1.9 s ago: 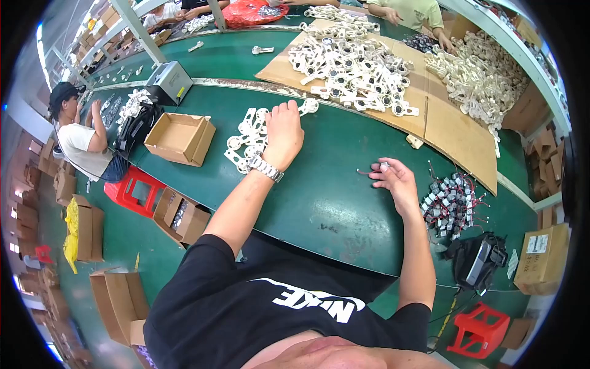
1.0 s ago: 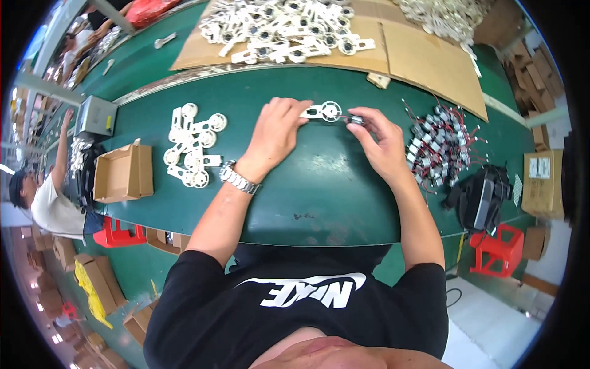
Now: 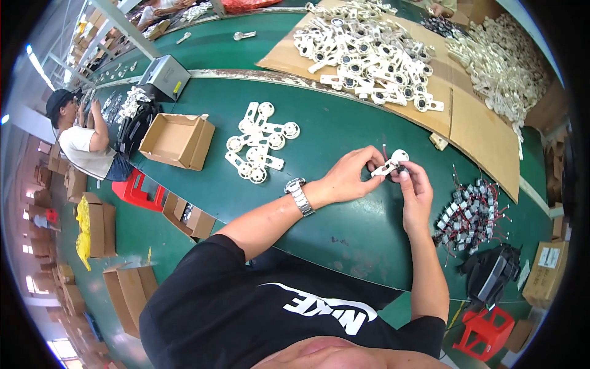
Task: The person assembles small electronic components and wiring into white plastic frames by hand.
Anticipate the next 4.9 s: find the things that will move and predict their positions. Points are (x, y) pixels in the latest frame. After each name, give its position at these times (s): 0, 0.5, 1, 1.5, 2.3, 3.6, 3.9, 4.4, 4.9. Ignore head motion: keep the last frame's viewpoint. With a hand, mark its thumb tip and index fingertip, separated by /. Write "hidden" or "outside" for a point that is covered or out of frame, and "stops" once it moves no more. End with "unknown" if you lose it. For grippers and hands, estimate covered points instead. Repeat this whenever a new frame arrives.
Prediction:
white plastic frame: (392, 163) (379, 170) (372, 153) (381, 172) (379, 149) (384, 165) (382, 160) (383, 165) (386, 160)
left hand: (381, 180)/(383, 164) (385, 174)/(390, 154) (376, 154)/(377, 139) (377, 169)/(387, 161) (368, 153)/(377, 144) (373, 163)/(378, 128) (370, 157)/(374, 124) (370, 160)/(376, 124) (371, 161)/(380, 130)
right hand: (402, 172)/(401, 163) (398, 178)/(401, 167) (393, 180)/(394, 171) (394, 180)/(396, 165) (407, 180)/(410, 166) (407, 181)/(409, 169) (407, 180)/(412, 167) (409, 181)/(412, 167) (412, 180)/(414, 167)

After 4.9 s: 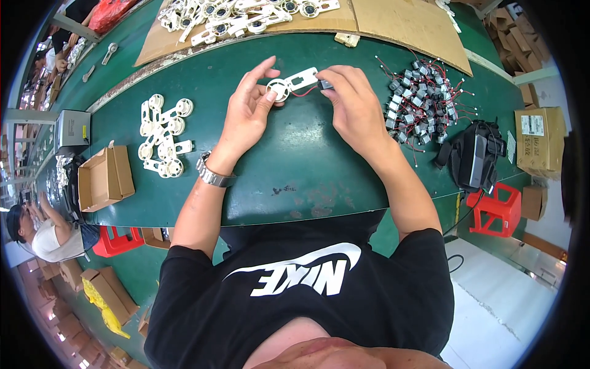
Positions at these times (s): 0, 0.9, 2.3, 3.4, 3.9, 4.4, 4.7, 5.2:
white plastic frame: (290, 85) (288, 93) (277, 88) (289, 94) (284, 96) (285, 95) (294, 95) (292, 95)
small motor with wires: (325, 84) (312, 85) (315, 103) (305, 100) (308, 100) (303, 97) (310, 97) (308, 98)
left hand: (275, 93)/(269, 58) (281, 95)/(286, 85) (279, 87)/(276, 67) (301, 111)/(300, 92) (299, 110)/(295, 92) (294, 106)/(292, 86) (292, 101)/(281, 79) (282, 95)/(279, 84)
right hand: (330, 91)/(322, 77) (315, 90)/(306, 81) (306, 108)/(316, 96) (308, 107)/(308, 95) (312, 108)/(312, 95) (304, 103)/(305, 79) (305, 103)/(297, 89) (307, 97)/(297, 91)

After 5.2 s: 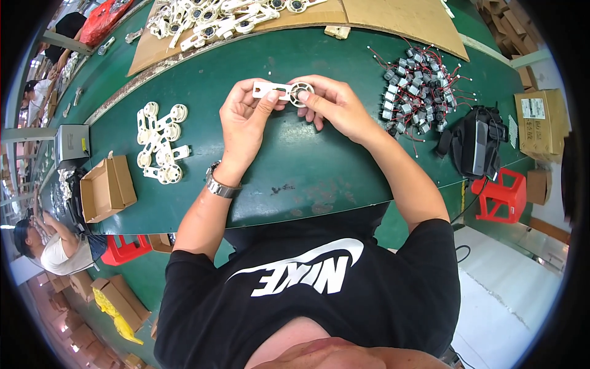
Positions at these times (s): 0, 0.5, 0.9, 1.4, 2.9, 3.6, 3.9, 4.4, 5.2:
white plastic frame: (173, 116) (173, 116) (173, 115) (189, 80) (245, 85) (256, 81) (257, 80) (265, 84) (274, 91)
small motor with wires: hidden hidden hidden hidden (392, 67) (301, 77) (297, 84) (291, 86) (292, 93)
left hand: (274, 93)/(270, 83) (286, 104)/(279, 88) (182, 116)/(161, 106) (214, 68)/(195, 68) (248, 68)/(268, 63) (245, 73)/(262, 69) (241, 73)/(260, 69) (254, 79)/(266, 72) (279, 92)/(277, 78)
right hand: (300, 94)/(289, 88) (301, 95)/(294, 88) (294, 80)/(297, 85) outside (392, 75)/(386, 59) (298, 85)/(297, 69) (293, 93)/(290, 82) (291, 95)/(293, 81) (296, 105)/(297, 95)

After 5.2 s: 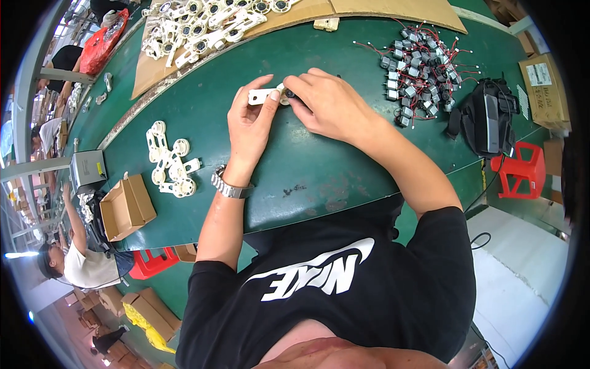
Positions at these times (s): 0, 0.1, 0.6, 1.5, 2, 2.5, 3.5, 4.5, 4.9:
white plastic frame: (268, 95) (265, 93) (266, 94) (269, 91) (275, 94) (277, 95) (271, 92) (275, 94) (209, 24)
small motor with wires: (289, 93) (287, 93) (288, 88) (285, 87) (291, 91) (293, 91) (286, 89) (286, 80) (225, 13)
left hand: (277, 95)/(273, 80) (272, 93)/(265, 76) (271, 94)/(245, 70) (267, 96)/(244, 74) (273, 96)/(253, 75) (276, 99)/(255, 77) (267, 94)/(246, 75) (170, 124)/(158, 130) (168, 131)/(156, 139)
right hand: (296, 105)/(295, 95) (295, 101)/(293, 91) (292, 95)/(289, 81) (280, 100)/(271, 76) (282, 90)/(274, 90) (284, 91)/(277, 89) (282, 94)/(272, 85) (278, 77)/(282, 80) (215, 10)/(225, 12)

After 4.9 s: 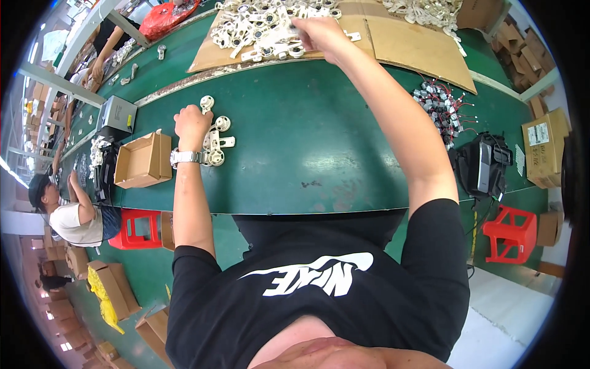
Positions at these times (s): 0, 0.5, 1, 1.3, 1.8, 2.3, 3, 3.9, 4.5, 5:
white plastic frame: (206, 106) (230, 81) (277, 68) (310, 97) (306, 99) (311, 100) (313, 96) (315, 96) (317, 99) (318, 103)
small motor with wires: hidden hidden hidden hidden (426, 94) (355, 106) (349, 110) (338, 109) (336, 109) (324, 105)
left hand: (207, 113)/(194, 117) (232, 88)/(222, 84) (265, 75)/(270, 73) (302, 93)/(298, 95) (306, 109)/(307, 95) (309, 111)/(311, 97) (307, 112)/(308, 98) (306, 111)/(308, 97) (308, 113)/(311, 98) (312, 116)/(314, 102)
right hand: (288, 28)/(293, 32) (369, 77)/(363, 73) (417, 126)/(415, 120) (405, 136)/(410, 126) (420, 100)/(418, 97) (355, 108)/(359, 104) (348, 117)/(344, 107) (336, 116)/(336, 105) (334, 116)/(335, 105) (327, 116)/(327, 106)

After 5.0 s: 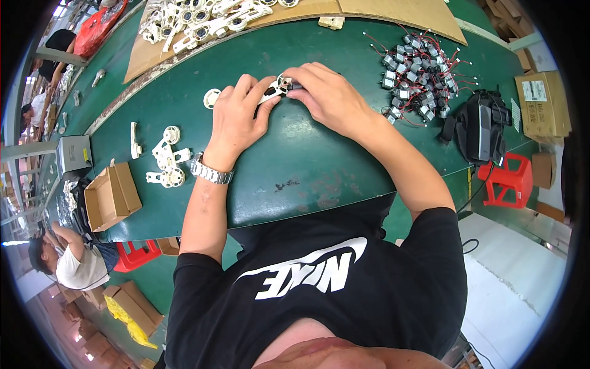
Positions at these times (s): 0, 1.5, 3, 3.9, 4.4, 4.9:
white plastic frame: (276, 89) (279, 90) (283, 88) (286, 92) stops
white plastic frame: (214, 99) (218, 99) (222, 105) stops
small motor with wires: (286, 83) (290, 86) (293, 85) (296, 89) stops
right hand: (293, 96)/(291, 85) (293, 94)/(289, 81) (288, 86)/(280, 81) (291, 89)/(283, 86) stops

